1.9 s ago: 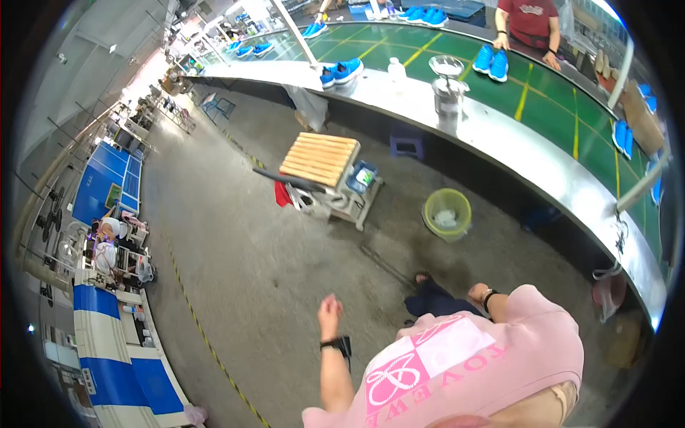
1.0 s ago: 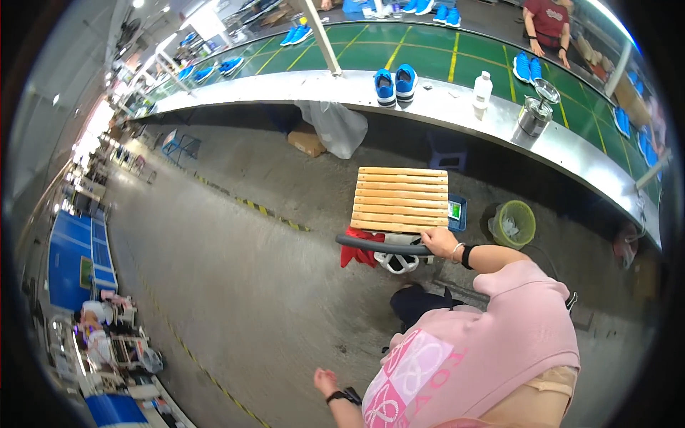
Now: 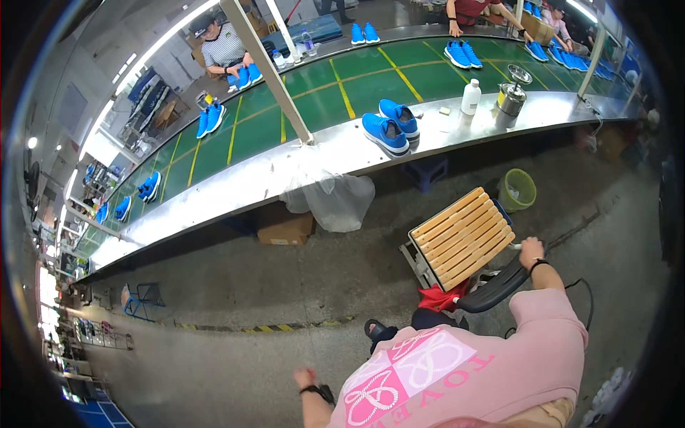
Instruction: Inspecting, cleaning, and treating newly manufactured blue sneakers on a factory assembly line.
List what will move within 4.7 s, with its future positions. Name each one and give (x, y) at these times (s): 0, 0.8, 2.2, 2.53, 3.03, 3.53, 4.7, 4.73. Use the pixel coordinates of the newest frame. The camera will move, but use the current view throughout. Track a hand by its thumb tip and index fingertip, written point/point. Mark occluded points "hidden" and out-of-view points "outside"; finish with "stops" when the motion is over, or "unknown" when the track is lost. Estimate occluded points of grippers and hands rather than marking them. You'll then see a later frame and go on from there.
blue sneaker with white sole: (384, 134) (377, 134) (355, 136) (347, 131) (340, 114) (340, 118) (348, 121) (348, 117)
blue sneaker with white sole: (399, 120) (391, 115) (382, 133) (379, 126) (372, 105) (371, 98) (386, 90) (385, 88)
left hand: (302, 367)/(306, 366) (309, 287)/(310, 287) (359, 149)/(343, 141) (348, 139)/(344, 137) (349, 127)/(348, 122) (346, 129)/(347, 127) (337, 127)/(342, 130) (336, 122)/(340, 125)
right hand: (518, 247)/(520, 245) (395, 139)/(391, 124) (386, 142)/(391, 128) (387, 122)/(383, 128) (380, 103)/(372, 110) (379, 98)/(369, 105) (395, 90)/(389, 94) (394, 88)/(388, 90)

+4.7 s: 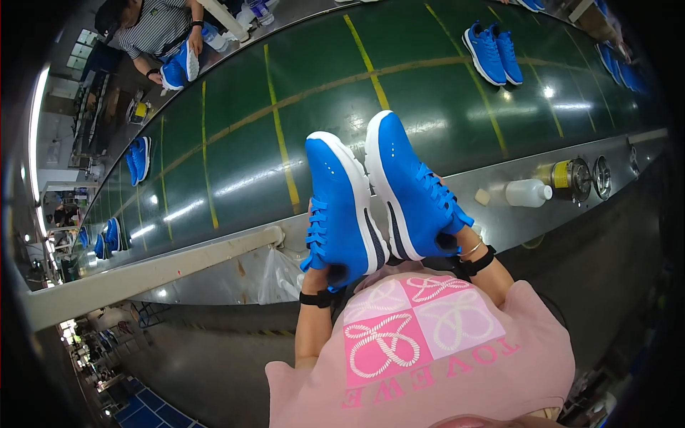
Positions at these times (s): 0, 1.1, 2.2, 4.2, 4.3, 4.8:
blue sneaker with white sole: (340, 211) (346, 232) (345, 229) (345, 234) stops
blue sneaker with white sole: (412, 189) (389, 229) stops
white plastic bottle: (527, 193) (527, 193) (528, 190) (550, 144) (551, 148) (529, 194)
small white cloth: (443, 204) (443, 204) (550, 189) hidden hidden (560, 200)
left hand: (323, 237)/(328, 223) (332, 254)/(323, 230) (326, 219)/(334, 209) (353, 240)/(326, 212) (349, 240)/(323, 213) (335, 228)/(323, 209)
right hand: (430, 197)/(416, 179) (413, 231)/(409, 212) (542, 196)/(548, 189) (554, 172)/(546, 164) (555, 174)/(547, 166) (554, 197)/(563, 195)

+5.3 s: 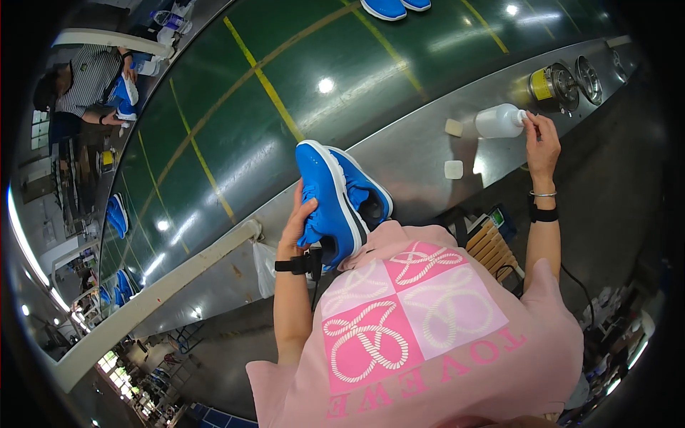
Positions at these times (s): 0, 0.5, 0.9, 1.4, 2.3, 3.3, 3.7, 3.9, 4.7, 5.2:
blue sneaker with white sole: (330, 201) (330, 201) (329, 197) (329, 194) (328, 188) (330, 189) (331, 188) (330, 188) (329, 190) (331, 196)
small white cloth: (523, 117) (335, 149) (327, 160) (315, 145) (329, 140) (332, 142) (329, 138) (332, 142) (341, 149) (376, 147)
left hand: (315, 200)/(310, 178) (315, 204)/(312, 180) (320, 206)/(313, 179) (326, 205)/(313, 178) (335, 199)/(308, 173) (338, 198)/(310, 174) (339, 197)/(311, 175) (339, 197)/(310, 176) (333, 199)/(307, 175) (327, 198)/(309, 173)
right hand: (526, 121)/(527, 112) (345, 149)/(341, 142) (333, 160)/(330, 156) (324, 147)/(322, 143) (335, 141)/(332, 135) (338, 144)/(333, 137) (337, 141)/(332, 134) (338, 146)/(334, 139) (349, 149)/(345, 146) (376, 139)/(369, 141)

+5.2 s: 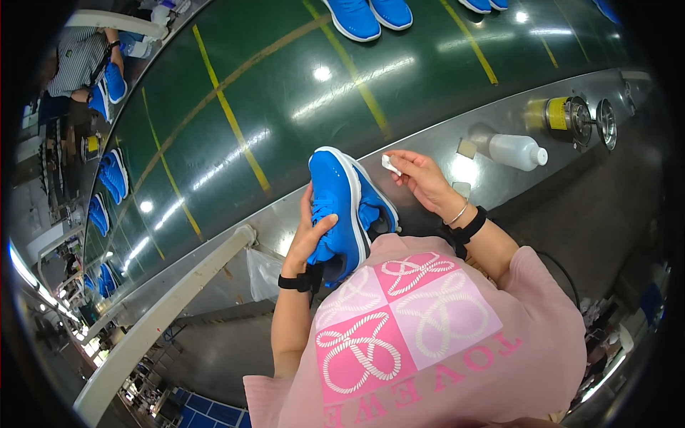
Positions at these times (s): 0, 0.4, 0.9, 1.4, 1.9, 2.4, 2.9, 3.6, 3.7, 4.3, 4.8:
blue sneaker with white sole: (337, 212) (321, 215) (306, 219) (311, 212) (307, 212) (308, 215) (306, 220) (303, 237) (305, 244) (317, 252) (322, 242)
white plastic bottle: (516, 152) (516, 152) (516, 152) (516, 152) (516, 152) (519, 153) (515, 149) (553, 99) (551, 98) (554, 134) (498, 163)
small white cloth: (390, 164) (407, 176) (409, 185) (412, 183) (510, 158) (538, 152) (532, 146) hidden hidden hidden (526, 143)
left hand: (335, 217)/(313, 183) (312, 216)/(299, 186) (306, 214)/(280, 197) (299, 201)/(280, 186) (293, 169)/(286, 167) (299, 172)/(295, 173) (290, 183)/(284, 179) (232, 201)/(263, 183) (237, 210)/(265, 188) (252, 214)/(284, 193) (279, 206)/(281, 181)
right hand: (393, 157)/(383, 156) (409, 176)/(407, 172) (448, 186)/(451, 176) (411, 191)/(410, 180) (504, 163)/(509, 157) (540, 156)/(544, 152) (523, 148)/(537, 147) (558, 128)/(550, 117) (554, 125)/(545, 114) (554, 139)/(545, 124) (519, 140)/(532, 135)

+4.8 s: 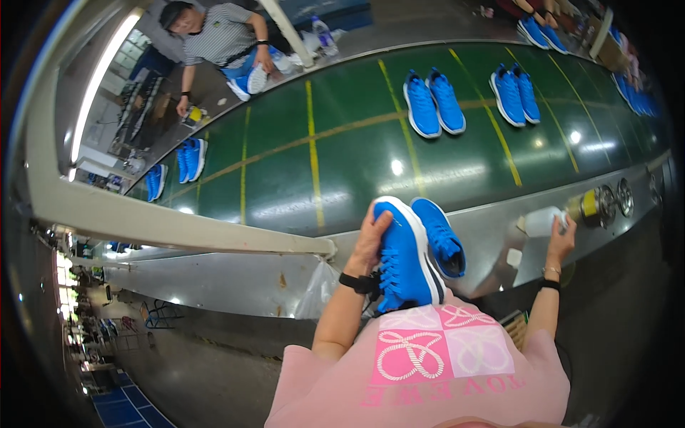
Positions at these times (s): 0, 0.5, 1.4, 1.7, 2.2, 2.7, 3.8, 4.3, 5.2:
small white cloth: (563, 220) (568, 224) (573, 221) (561, 206) (408, 203) (396, 203) (399, 195) (407, 202) (405, 194)
left hand: (389, 211)/(390, 200) (391, 212)/(393, 203) (391, 205)/(395, 197) (386, 205)/(393, 199) (368, 203)/(389, 199) (380, 204)/(393, 199) (389, 202)/(396, 202) (391, 205)/(397, 205) (397, 200)/(404, 201)
right hand: (558, 217)/(567, 213) (564, 222)/(573, 219) (575, 223)/(577, 219) (561, 209)/(562, 203) (415, 209)/(413, 202) (403, 207)/(403, 203) (407, 202)/(406, 198) (412, 209)/(410, 204) (410, 199)/(409, 196)

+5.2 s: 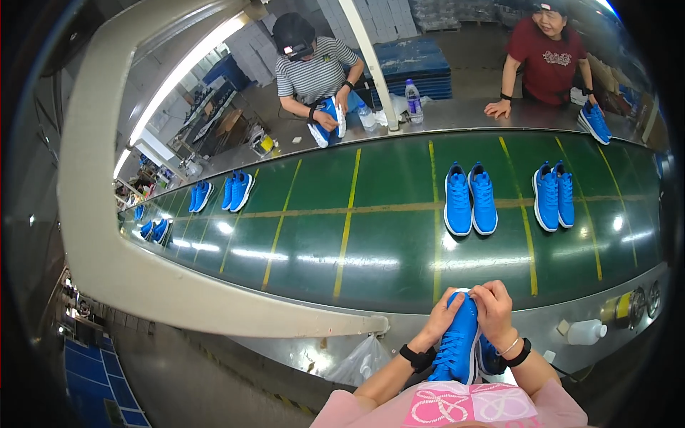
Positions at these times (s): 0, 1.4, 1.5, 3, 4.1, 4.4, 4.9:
blue sneaker with white sole: (458, 340) (451, 345) (452, 346) (452, 349) (456, 353) (452, 348) (425, 377)
small white cloth: (471, 292) (465, 296) (468, 304) (474, 309) (464, 304) (467, 297) (462, 342)
left hand: (460, 294)/(464, 294) (454, 296)/(458, 294) (449, 297)/(454, 295) (462, 320)/(452, 296) (473, 328)/(463, 301) (480, 327)/(474, 296) (463, 368)/(466, 346)
right hand: (475, 298)/(476, 295) (473, 301)/(474, 296) (473, 309)/(474, 305) (480, 312)/(478, 308) (471, 308)/(471, 304) (476, 301)/(477, 296) (470, 346)/(468, 342)

